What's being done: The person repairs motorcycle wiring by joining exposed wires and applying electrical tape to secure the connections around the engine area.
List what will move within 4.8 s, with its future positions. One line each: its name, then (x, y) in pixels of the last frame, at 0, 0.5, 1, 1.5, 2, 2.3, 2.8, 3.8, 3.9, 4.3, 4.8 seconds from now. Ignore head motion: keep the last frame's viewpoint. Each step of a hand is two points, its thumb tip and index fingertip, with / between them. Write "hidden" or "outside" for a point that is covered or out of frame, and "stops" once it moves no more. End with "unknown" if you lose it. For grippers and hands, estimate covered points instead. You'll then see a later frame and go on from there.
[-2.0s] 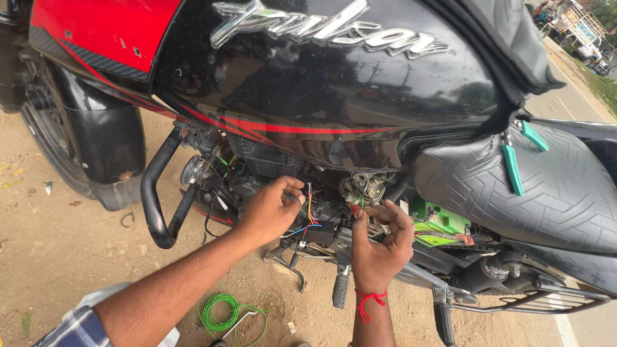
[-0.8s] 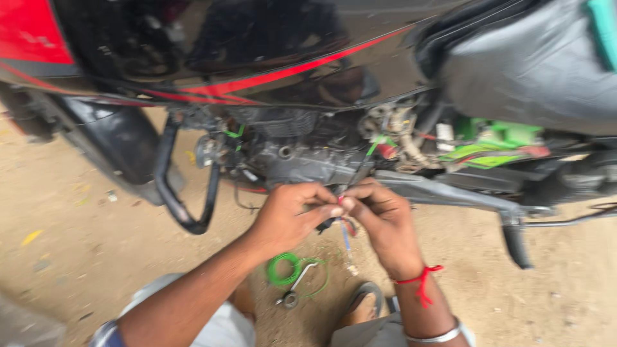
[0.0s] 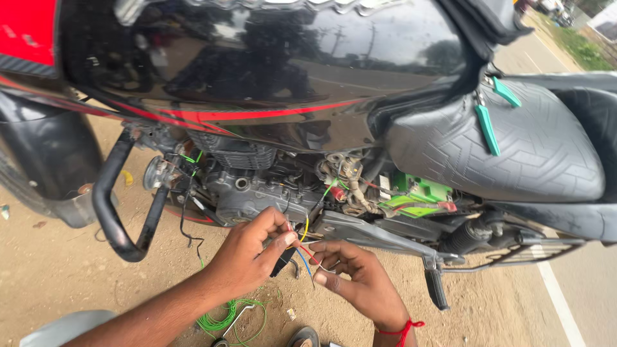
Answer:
small black module with coloured wires: (283, 259) (286, 260) (274, 282) (298, 246) (315, 245) (299, 246) (278, 247) (293, 246) (297, 244) (299, 240) (300, 236)
grey cable with green wire ends: (328, 190) (328, 190) (328, 190) (336, 181) (329, 193) (314, 185) (323, 184) (325, 187) stops
left hand: (289, 236)/(284, 234) (292, 240)/(289, 236) (313, 238)/(307, 228) (321, 218)/(316, 219) (321, 221)/(319, 213) (305, 212)/(305, 198) (293, 193)/(295, 192) (311, 204)/(320, 202) (313, 206)/(314, 205) (320, 196)/(319, 194) (314, 201)/(324, 195)
right hand: (320, 275)/(313, 251) (298, 252)/(301, 240) (330, 229)/(333, 223) (347, 189)/(351, 185) (333, 208)/(337, 202) (319, 206)/(324, 200) (328, 201)/(330, 195) (330, 199)/(330, 194) (328, 200)/(330, 195) (331, 207)/(329, 201) (325, 207)/(328, 201)

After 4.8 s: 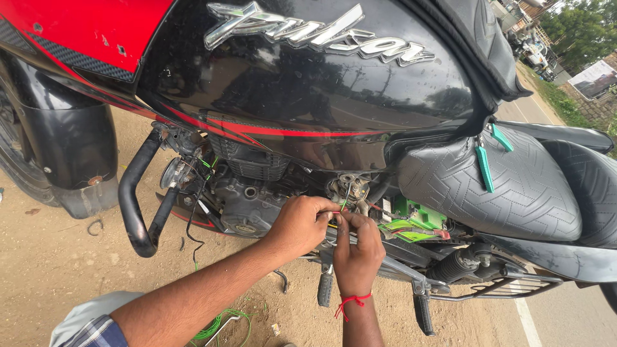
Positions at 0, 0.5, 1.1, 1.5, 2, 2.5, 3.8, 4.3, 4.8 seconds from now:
small black module with coloured wires: (312, 245) (313, 242) (311, 250) (310, 255) (308, 262) (294, 267) (298, 257) stops
grey cable with green wire ends: (343, 205) (333, 212) (335, 220) (329, 222) (325, 232) (320, 235) (317, 228) stops
left hand: (330, 214)/(339, 211) (323, 225)/(327, 221) (327, 227)/(330, 222) (321, 231)/(324, 229) (310, 245)/(324, 239) (301, 248)/(317, 240) (301, 239)/(320, 233) (298, 243)/(318, 236) (297, 239)/(314, 232)
right hand: (339, 221)/(343, 216) (341, 225)/(335, 224) (342, 231)/(337, 229) (338, 243)/(343, 230) (323, 247)/(325, 238) (320, 249)/(326, 248) (323, 246)/(318, 244) (322, 242)/(318, 242) (315, 248)/(320, 241)

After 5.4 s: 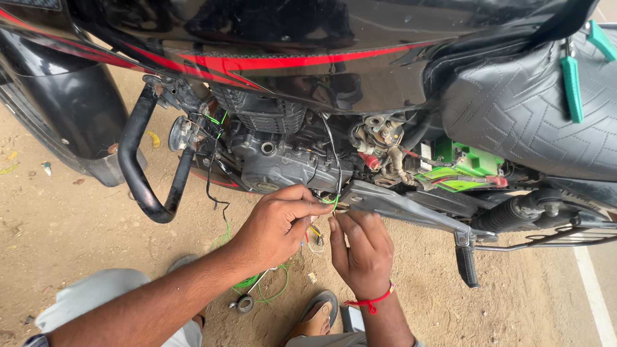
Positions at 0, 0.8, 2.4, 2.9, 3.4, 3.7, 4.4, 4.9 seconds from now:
small black module with coloured wires: (311, 232) (316, 237) hidden hidden hidden hidden (308, 252) (286, 254)
roll of black electrical tape: (245, 304) (245, 304) (245, 304) (245, 304) (245, 304) (245, 304) (264, 307) (340, 239)
grey cable with green wire ends: (335, 201) (340, 204) hidden hidden hidden (240, 182) (313, 214) (311, 205)
left hand: (312, 217)/(332, 207) (316, 220)/(336, 211) (313, 204)/(321, 198) unknown

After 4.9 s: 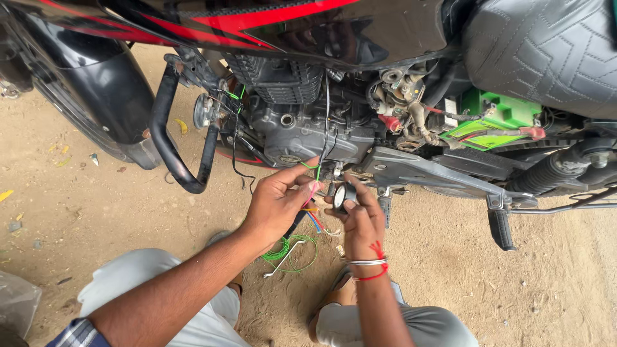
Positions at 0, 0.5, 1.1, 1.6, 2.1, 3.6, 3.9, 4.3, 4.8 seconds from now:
small black module with coloured wires: (296, 220) (300, 216) (298, 219) (287, 222) (298, 246) hidden (276, 240) stops
roll of black electrical tape: (344, 197) (324, 192) (315, 196) (328, 194) (286, 187) (285, 179) (275, 179) (283, 180) (312, 187)
grey cable with green wire ends: (318, 171) (316, 172) (299, 175) (311, 176) (305, 173) (300, 170) (295, 176) stops
left hand: (313, 186)/(317, 160) (312, 186)/(316, 181) (282, 192)/(284, 194) (307, 209)/(302, 201) (302, 200)/(309, 202) (291, 203)/(285, 198) (285, 188)/(289, 194) (279, 183)/(281, 202) (290, 202)/(279, 201)
right hand: (350, 205)/(349, 183) (322, 206)/(318, 175) (323, 209)/(300, 185) (339, 199)/(313, 186) (303, 187)/(299, 183) (309, 207)/(308, 188) (298, 198)/(294, 174) (296, 199)/(295, 190) (313, 187)/(315, 190)

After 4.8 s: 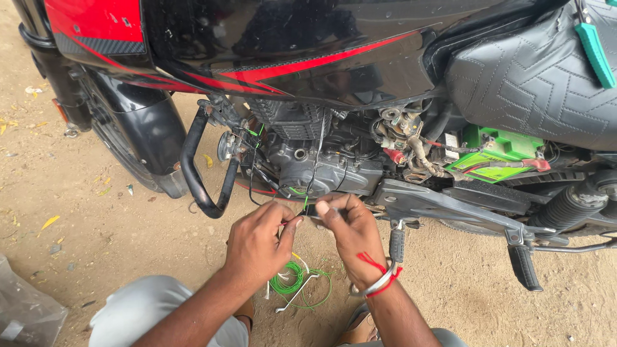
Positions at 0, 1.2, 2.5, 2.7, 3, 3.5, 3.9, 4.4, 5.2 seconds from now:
small black module with coloured wires: (284, 260) (300, 252) (287, 256) (238, 243) (296, 256) (309, 261) (299, 255) (317, 262) (307, 272)
roll of black electrical tape: (319, 210) (325, 240) (314, 224) (311, 227) (295, 211) (332, 235) (329, 255) (336, 245) (348, 230)
grey cable with green wire ends: (306, 200) (319, 213) (304, 207) (307, 205) (314, 208) (326, 212) (322, 214) (314, 206) (326, 208)
left hand: (299, 224)/(289, 222) (314, 225)/(323, 221) (300, 226)/(293, 230) (295, 231)/(287, 228) (302, 236)/(301, 232) (316, 234)/(319, 217) (325, 231)/(327, 233) (327, 215)/(321, 224) (326, 236)/(330, 237)
right hand: (321, 211)/(323, 214) (316, 253)/(332, 252) (314, 229)/(314, 231) (330, 234)/(326, 234) (300, 218)/(308, 208) (325, 238)/(325, 246) (318, 257)/(333, 227) (331, 258)/(330, 251) (331, 228)/(322, 223)

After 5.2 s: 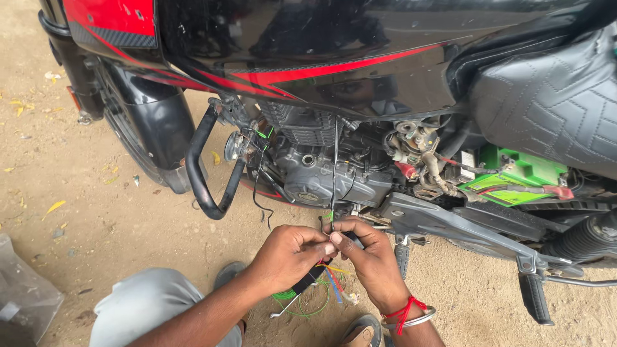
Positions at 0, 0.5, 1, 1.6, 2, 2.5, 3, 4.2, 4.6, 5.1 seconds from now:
small black module with coloured wires: (308, 280) (310, 273) (305, 278) (295, 270) (289, 265) (287, 288) (289, 276) (295, 272) (302, 269) (299, 288)
roll of black electrical tape: (353, 240) (347, 246) (352, 259) (277, 268) (310, 269) (324, 270) (328, 278) (341, 295) (345, 292) (343, 287)
grey cable with green wire ends: (332, 216) (330, 217) (310, 213) (305, 210) (302, 209) (312, 216) (315, 216) (312, 211) stops
left hand: (330, 244)/(334, 246) (311, 222)/(294, 174) (311, 221)/(322, 214) (320, 230)/(329, 233) (291, 222)/(306, 224) (286, 247)/(302, 228) (285, 247)/(289, 246) (307, 233)/(315, 232) (313, 235)/(308, 233) (302, 234)/(309, 231)
right hand: (336, 237)/(327, 230) (329, 242)/(324, 245) (329, 258)/(324, 257) (222, 272)/(213, 244) (278, 263)/(270, 250) (303, 269)/(301, 268) (306, 274)/(307, 280) (335, 274)/(327, 278) (339, 269)/(330, 268) (341, 262)/(335, 261)

